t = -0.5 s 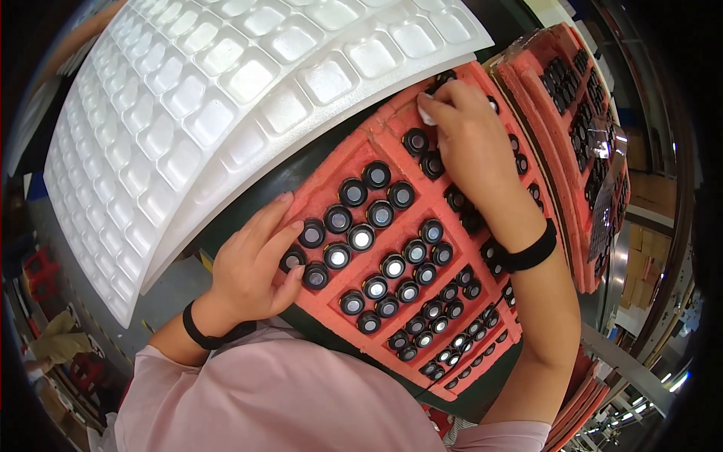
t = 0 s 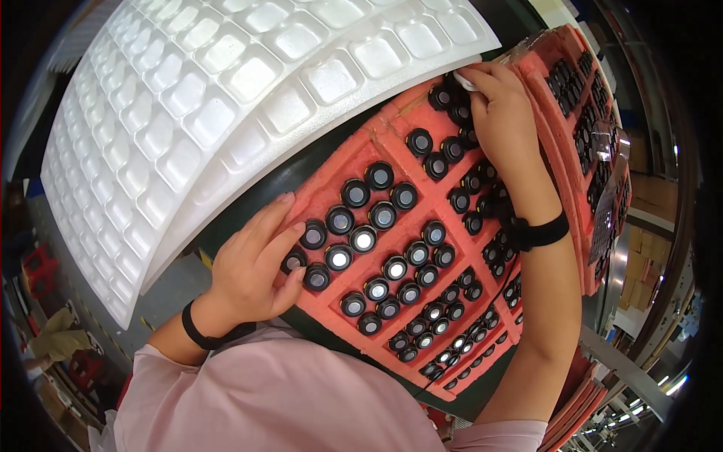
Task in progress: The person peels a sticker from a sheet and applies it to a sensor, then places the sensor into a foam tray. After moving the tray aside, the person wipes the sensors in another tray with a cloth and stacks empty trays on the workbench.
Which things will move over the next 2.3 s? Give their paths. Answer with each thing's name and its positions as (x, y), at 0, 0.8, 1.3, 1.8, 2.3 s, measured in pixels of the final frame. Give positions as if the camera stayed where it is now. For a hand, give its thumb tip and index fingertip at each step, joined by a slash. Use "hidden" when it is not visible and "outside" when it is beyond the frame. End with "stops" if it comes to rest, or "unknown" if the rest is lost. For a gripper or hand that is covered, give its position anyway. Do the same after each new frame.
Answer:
white wiping cloth: (464, 81) (461, 87) (468, 122) (493, 375) (468, 395)
right hand: (480, 88)/(464, 66) (472, 96)/(455, 74) (492, 135)/(467, 108) (503, 376)/(512, 358) (486, 401)/(490, 381)

